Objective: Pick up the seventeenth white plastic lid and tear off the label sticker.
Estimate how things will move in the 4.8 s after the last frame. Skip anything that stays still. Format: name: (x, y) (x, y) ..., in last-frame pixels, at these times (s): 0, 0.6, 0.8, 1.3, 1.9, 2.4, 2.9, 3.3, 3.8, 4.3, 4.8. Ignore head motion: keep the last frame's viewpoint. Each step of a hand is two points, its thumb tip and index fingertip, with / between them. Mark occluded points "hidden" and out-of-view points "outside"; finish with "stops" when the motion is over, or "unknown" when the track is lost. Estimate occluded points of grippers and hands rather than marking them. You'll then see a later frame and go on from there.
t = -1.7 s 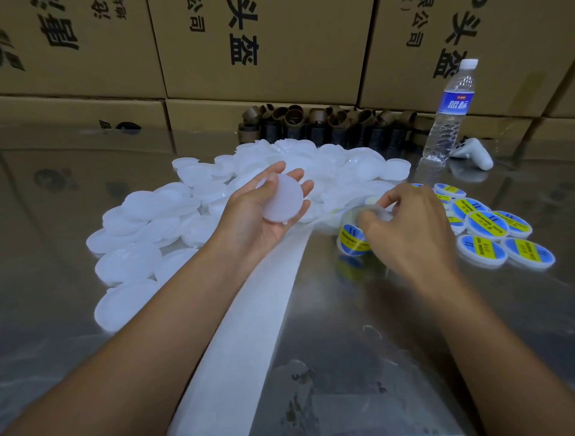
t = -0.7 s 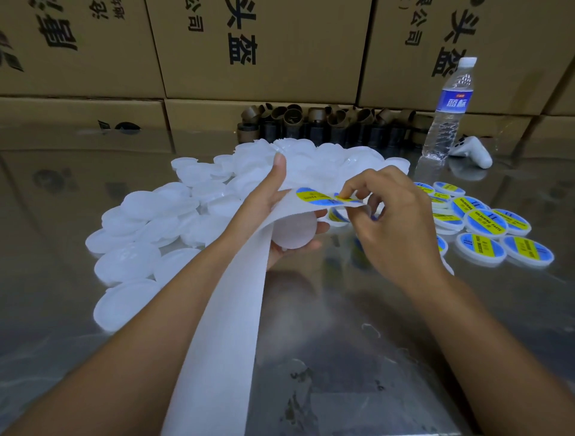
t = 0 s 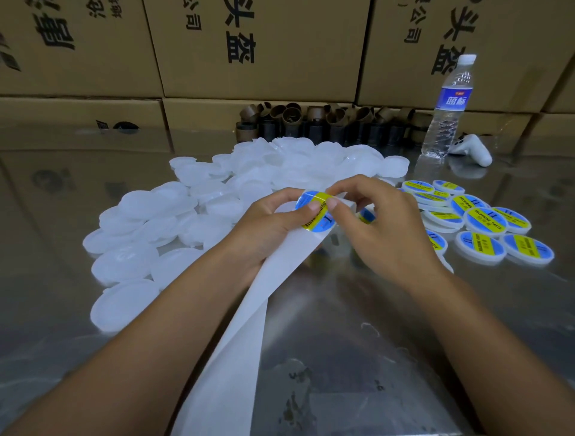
white plastic lid: (287, 209) (290, 210) (289, 210) (287, 211) (284, 212) (297, 213) (307, 225) (309, 227) (311, 229) stops
label roll with trailing white backing strip: (359, 216) (360, 216) (360, 216) (359, 219) (342, 251) stops
round blue and yellow sticker: (316, 211) (320, 216) (318, 218) (313, 225) (352, 130) (328, 175) (319, 212) (315, 229) stops
left hand: (322, 203)/(325, 202) (319, 203)/(324, 207) (304, 188)/(323, 207) (306, 205)/(320, 212) (293, 176)/(298, 182) (272, 165)/(312, 186) (283, 171)/(337, 195) (289, 172)/(337, 210) (293, 173)/(342, 211) (293, 172)/(344, 212) (296, 174)/(354, 212)
right hand: (328, 197)/(324, 193) (331, 205)/(323, 196) (332, 206)/(324, 203) (332, 222)/(323, 221) (364, 183)/(360, 137) (346, 184)/(337, 152) (327, 199)/(304, 190) (324, 214)/(294, 216) (318, 219)/(291, 217) (317, 223)/(293, 218) (316, 223)/(291, 213)

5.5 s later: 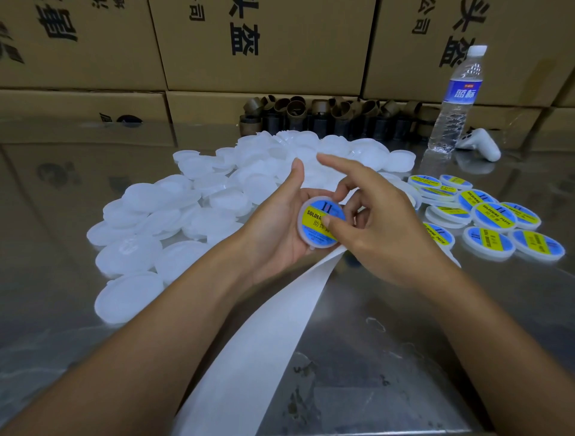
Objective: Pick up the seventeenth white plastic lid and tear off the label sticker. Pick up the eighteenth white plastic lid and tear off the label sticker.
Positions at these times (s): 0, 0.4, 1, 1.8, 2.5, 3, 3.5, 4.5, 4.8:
white plastic lid: (322, 222) (317, 214) (312, 198) (336, 181) (480, 178) (469, 195) stops
white plastic lid: hidden hidden hidden hidden hidden (296, 222) (315, 179) (313, 208) (311, 196)
round blue and yellow sticker: (323, 222) (317, 215) (312, 198) (337, 181) (483, 175) (471, 193) stops
left hand: (301, 162)/(343, 199) (323, 188)/(335, 190) (313, 178)/(325, 171) (325, 190)/(327, 181) (301, 213)/(309, 203) (292, 219)/(307, 215) (294, 173)/(304, 154) (300, 173)/(322, 176) (302, 165)/(319, 172)
right hand: (325, 215)/(314, 155) (333, 194)/(328, 166) (312, 210)/(318, 210) (330, 190)/(338, 178) (458, 191)/(456, 182) (458, 183)/(486, 181) (338, 182)/(333, 162) (326, 185)/(324, 193) (321, 189)/(330, 194)

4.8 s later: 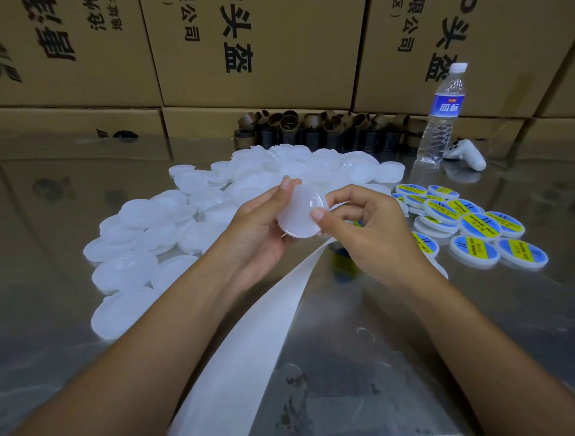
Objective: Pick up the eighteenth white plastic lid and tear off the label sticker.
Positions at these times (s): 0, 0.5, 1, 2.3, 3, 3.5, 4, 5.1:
white plastic lid: (302, 211) (287, 208) (282, 215) (288, 215) hidden hidden hidden (289, 213)
label roll with trailing white backing strip: (352, 230) (352, 230) (355, 231) (354, 236) (354, 226) (355, 227) (352, 233) (374, 211)
round blue and yellow sticker: hidden hidden hidden (324, 221) (318, 223) (319, 229) (329, 237) (307, 189)
left hand: (292, 182)/(309, 188) (287, 187)/(298, 180) (287, 188)/(295, 179) (319, 217)/(319, 202) (300, 204)/(315, 203) (302, 210)/(317, 206) (309, 208)/(317, 204) (272, 169)/(312, 181)
right hand: (311, 204)/(319, 208) (345, 180)/(340, 185) (364, 195)/(366, 220) (334, 197)/(333, 191) (315, 220)/(303, 196) (314, 225)/(303, 208) (335, 180)/(329, 220) (324, 199)/(319, 190)

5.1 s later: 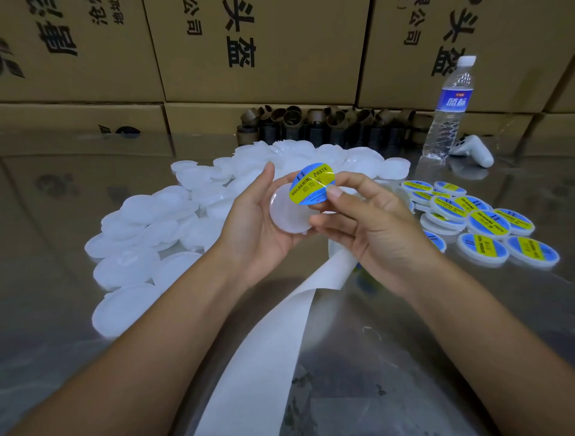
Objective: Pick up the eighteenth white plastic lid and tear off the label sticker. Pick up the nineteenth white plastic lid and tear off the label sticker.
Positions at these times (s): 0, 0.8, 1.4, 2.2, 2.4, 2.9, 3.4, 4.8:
white plastic lid: (293, 209) (295, 208) (298, 208) (299, 209) (299, 209) (302, 208) (313, 214) (318, 197)
round blue and yellow sticker: (312, 184) (296, 207) (299, 207) (300, 207) (301, 207) (302, 208) (312, 215) (322, 195)
left hand: (275, 164)/(317, 176) (275, 165)/(311, 178) (300, 209)/(316, 179) (300, 211)/(317, 178) (299, 211)/(317, 177) (311, 216)/(322, 179) (319, 202)/(336, 181) (313, 200)/(325, 200)
right hand: (330, 194)/(324, 185) (306, 213)/(313, 210) (306, 214)/(311, 213) (307, 217)/(314, 216) (307, 218)/(312, 216) (315, 208)/(312, 214) (323, 201)/(338, 211) (324, 200)/(331, 186)

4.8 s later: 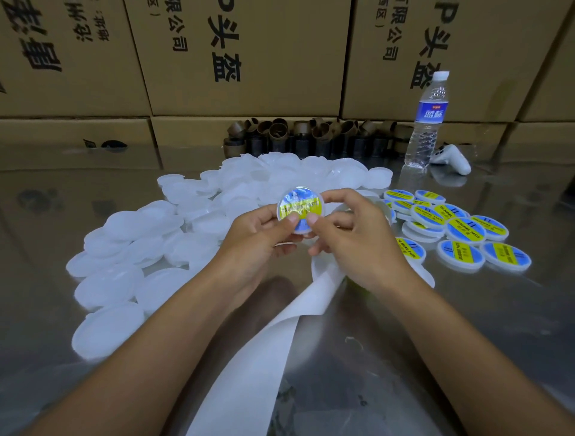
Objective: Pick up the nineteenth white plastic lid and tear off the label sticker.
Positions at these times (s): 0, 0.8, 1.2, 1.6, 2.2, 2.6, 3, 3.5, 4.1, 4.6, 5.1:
white plastic lid: (429, 216) (417, 200) (426, 212) (427, 213) stops
white plastic lid: (422, 273) (422, 273) (422, 273) (422, 273) (415, 277) (415, 243) (434, 196) (324, 213) (286, 218) (279, 223) (285, 254)
label roll with trailing white backing strip: (359, 220) (359, 220) (359, 220) (359, 220) (359, 220) (359, 220) (359, 220) (359, 220) (359, 220) (357, 239) (352, 233)
round blue and yellow sticker: (300, 210) (418, 199) (427, 211) (428, 212) stops
left hand: (296, 213)/(308, 212) (315, 229)/(317, 219) (308, 231)/(314, 222) (305, 228)/(310, 221) (299, 223)/(307, 217) (301, 225)/(310, 219) (301, 222)/(309, 215) (299, 201)/(314, 212) (283, 210)/(303, 204) (273, 204)/(293, 196) (297, 207)/(317, 224)
right hand: (306, 213)/(312, 200) (432, 204)/(427, 191) (409, 217)/(419, 210) (420, 210)/(418, 198) (358, 255)/(387, 250) (387, 212)/(394, 215) (442, 166)/(401, 168) (344, 192)/(317, 178) (402, 169)/(405, 162) (355, 216)/(350, 208) (358, 208)/(365, 209)

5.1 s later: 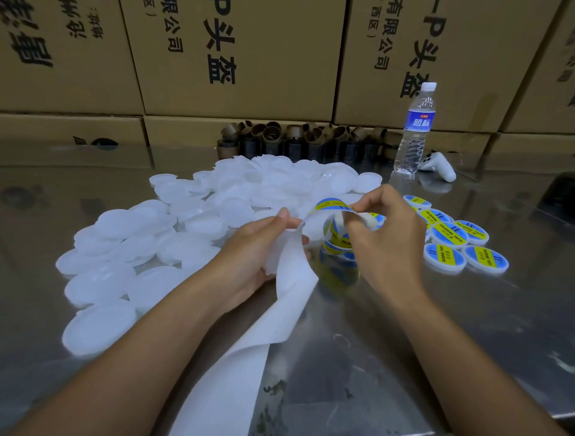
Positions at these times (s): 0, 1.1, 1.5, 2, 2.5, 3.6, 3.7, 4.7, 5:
white plastic lid: (278, 252) (270, 257) (270, 254) (276, 255) (276, 253) (252, 221) (255, 219) (291, 247) (292, 249)
label roll with trailing white backing strip: (341, 234) (325, 241) (328, 238) (328, 242) (330, 243) (339, 245) stops
round blue and yellow sticker: (332, 205) (285, 264) (297, 231) (302, 232) (302, 234) (368, 146) (363, 147) (302, 245) (298, 252)
left hand: (289, 209)/(308, 226) (294, 209)/(307, 223) (297, 217)/(307, 224) (298, 216)/(303, 227) (292, 209)/(310, 224) (249, 188)/(260, 189) (248, 182)/(265, 186) (271, 191)/(324, 219) (274, 191)/(333, 228)
right hand: (347, 211)/(354, 212) (285, 241)/(299, 201) (314, 210)/(333, 178) (302, 229)/(305, 202) (302, 236)/(303, 212) (363, 183)/(376, 147) (356, 188)/(375, 144) (307, 231)/(283, 231) (298, 235)/(276, 237)

